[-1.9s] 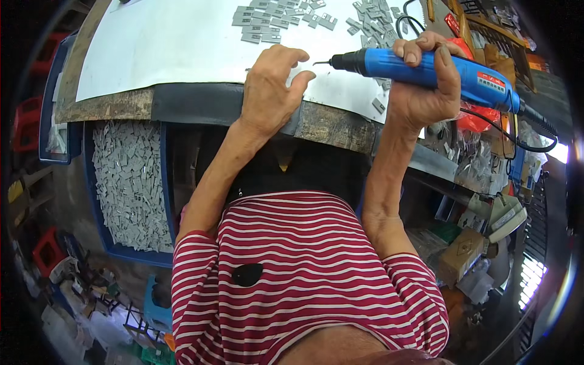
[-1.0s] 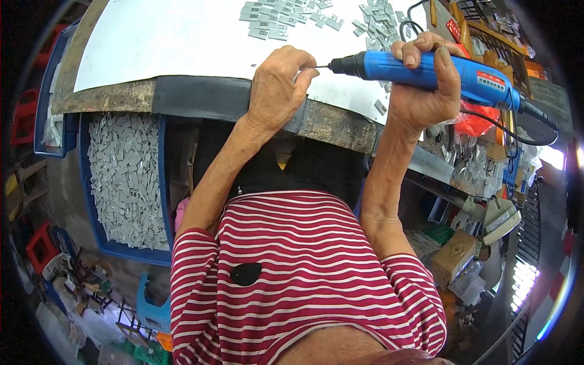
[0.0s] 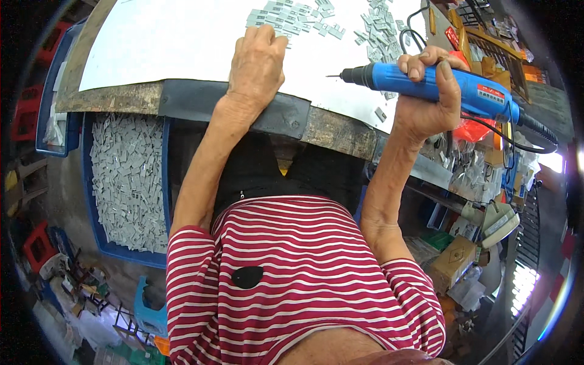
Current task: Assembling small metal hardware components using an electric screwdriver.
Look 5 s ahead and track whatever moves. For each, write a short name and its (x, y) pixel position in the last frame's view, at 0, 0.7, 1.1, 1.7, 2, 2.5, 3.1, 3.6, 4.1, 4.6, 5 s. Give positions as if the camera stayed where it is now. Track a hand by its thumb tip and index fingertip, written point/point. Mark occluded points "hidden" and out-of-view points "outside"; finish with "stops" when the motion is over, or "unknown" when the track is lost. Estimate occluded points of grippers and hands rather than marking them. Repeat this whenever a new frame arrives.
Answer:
blue electric screwdriver: (433, 85) (438, 82) (417, 54) (386, 35) (384, 36) (374, 33) (389, 60) (443, 106) (464, 124) (454, 114) (428, 104)
small gray metal plate: (291, 51) (300, 61) (305, 71) (308, 71) (308, 71) (308, 72) (306, 74) (291, 73) hidden hidden hidden
left hand: (275, 52)/(281, 43) (292, 60)/(294, 52) (300, 71)/(300, 66) (303, 72)/(301, 66) (304, 72)/(301, 65) (301, 74)/(299, 67) (299, 75)/(296, 70) (294, 74)/(289, 69) (118, 153)/(112, 152) (138, 127)/(135, 118) (188, 96)/(191, 86)
right hand: (445, 72)/(449, 58) (446, 68)/(451, 56) (417, 36)/(414, 22) (367, 15)/(380, 0) (364, 15)/(376, 0) (338, 16)/(362, 6) (357, 57)/(362, 29) (444, 102)/(452, 83) (469, 114)/(477, 107) (457, 92)/(457, 85) (425, 77)/(417, 79)

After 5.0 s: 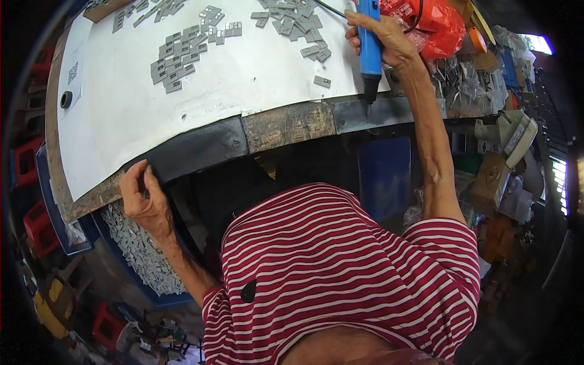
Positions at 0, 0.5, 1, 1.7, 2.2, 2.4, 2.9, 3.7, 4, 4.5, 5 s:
blue electric screwdriver: (370, 44) (352, 40) (350, 37) (348, 36) (344, 41) stops
small gray metal plate: (322, 82) (322, 82) (322, 82) (322, 82) (322, 82) (322, 82) (322, 82) (317, 79) (300, 71) (286, 77) (283, 76)
left hand: (145, 170)/(142, 162) (171, 141)/(169, 133) (173, 136)/(173, 130) (178, 136)/(178, 130) (175, 136)/(175, 130) (173, 134)/(173, 127) (303, 90)/(312, 78) (313, 86)/(312, 75) (300, 77)/(300, 70) (284, 79)/(287, 69) (282, 80)/(285, 65)
right hand: (350, 17)/(348, 22) (332, 23)/(341, 32) (327, 37)/(348, 26) (327, 28)/(359, 33) (330, 64)/(329, 53) (327, 44)/(326, 30) (372, 86)/(372, 80) (359, 111)/(361, 105) (343, 117)/(343, 111) (317, 115)/(315, 108) (314, 113)/(313, 106)

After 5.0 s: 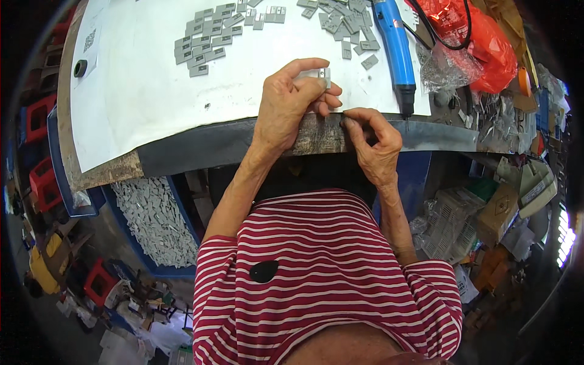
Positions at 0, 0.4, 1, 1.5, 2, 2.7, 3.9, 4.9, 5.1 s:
small gray metal plate: (324, 78) (323, 78) (322, 77) (321, 77) (316, 77) (312, 81) (326, 84) (279, 80) (281, 81)
manual screwdriver with gray wrapped handle: (443, 96) (443, 96) (443, 96) (443, 96) (443, 96) (443, 96) (443, 89) (328, 131) (327, 130)
left hand: (322, 82)/(328, 64) (321, 81)/(326, 65) (319, 81)/(327, 65) (318, 81)/(326, 64) (315, 82)/(320, 68) (304, 79)/(314, 76) (324, 82)/(332, 76) (278, 87)/(282, 67) (279, 88)/(283, 68)
right hand: (349, 123)/(349, 115) (349, 124)/(349, 117) (348, 125)/(348, 119) (347, 127)/(348, 119) (343, 128)/(344, 121) (443, 119)/(446, 114) (438, 85)/(452, 76) (330, 123)/(312, 104) (325, 124)/(306, 107)

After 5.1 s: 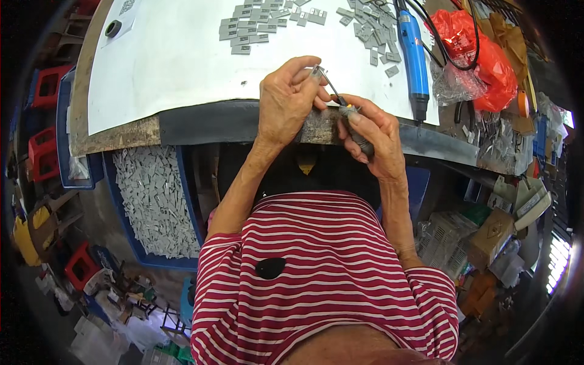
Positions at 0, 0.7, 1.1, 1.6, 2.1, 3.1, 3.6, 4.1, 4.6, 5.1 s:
small gray metal plate: (318, 73) (318, 74) (320, 74) (329, 83) (319, 69) stops
manual screwdriver with gray wrapped handle: (354, 122) (351, 126) (350, 127) (355, 127) (370, 87) (347, 42) (344, 41) (348, 38) (345, 41) (347, 45)
left hand: (317, 78)/(320, 63) (320, 79)/(322, 67) (320, 81)/(323, 69) (329, 86)/(333, 74) (319, 75)/(322, 70) (314, 71)/(320, 69) stops
right hand: (355, 115)/(337, 100) (355, 116)/(336, 103) (358, 118)/(336, 111) (356, 129)/(345, 117) (363, 92)/(358, 58) (350, 35)/(353, 24) (337, 44)/(324, 16) (356, 40)/(343, 15) (350, 29)/(353, 3) (348, 31)/(342, 2)

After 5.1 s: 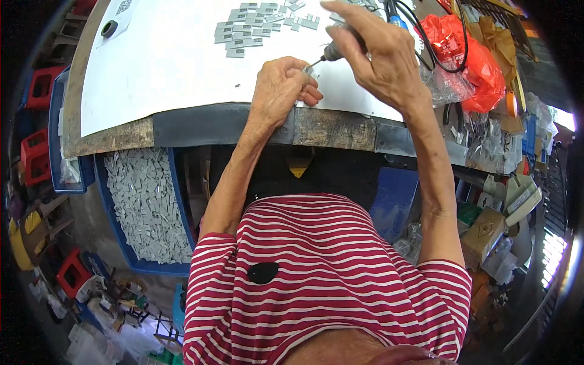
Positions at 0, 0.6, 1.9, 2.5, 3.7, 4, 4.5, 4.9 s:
manual screwdriver with gray wrapped handle: (339, 48) (336, 45) (331, 48) (351, 65) (375, 101) stops
left hand: (306, 75)/(312, 72) (307, 74)/(312, 72) (307, 74)/(313, 71) (306, 73)/(310, 69) (306, 73)/(310, 63) (304, 75)/(309, 62) (305, 72)/(309, 59) (297, 69)/(302, 56)
right hand: (341, 35)/(335, 7) (340, 39)/(340, 14) (330, 34)/(333, 15) (367, 70)/(345, 49) (314, 72)/(317, 67) (317, 70)/(319, 65) (316, 70)/(321, 65) (317, 69)/(316, 69)

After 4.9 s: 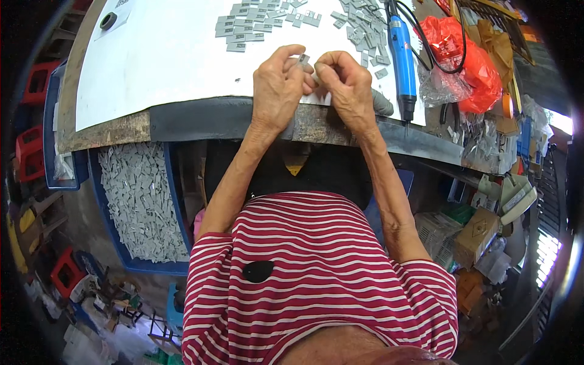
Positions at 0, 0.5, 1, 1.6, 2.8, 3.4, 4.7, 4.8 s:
left hand: (299, 65)/(304, 53) (308, 63)/(311, 53) (310, 66)/(311, 55) (311, 67)/(312, 56) (312, 67)/(312, 55) (309, 68)/(307, 61) (312, 74)/(315, 65) (312, 74)/(315, 65)
right hand: (319, 66)/(318, 67) (318, 69)/(320, 70) (320, 76)/(323, 72) (321, 77)/(324, 74) (317, 78)/(320, 73) (316, 81)/(322, 80) (390, 116)/(398, 114) (391, 117)/(399, 114)

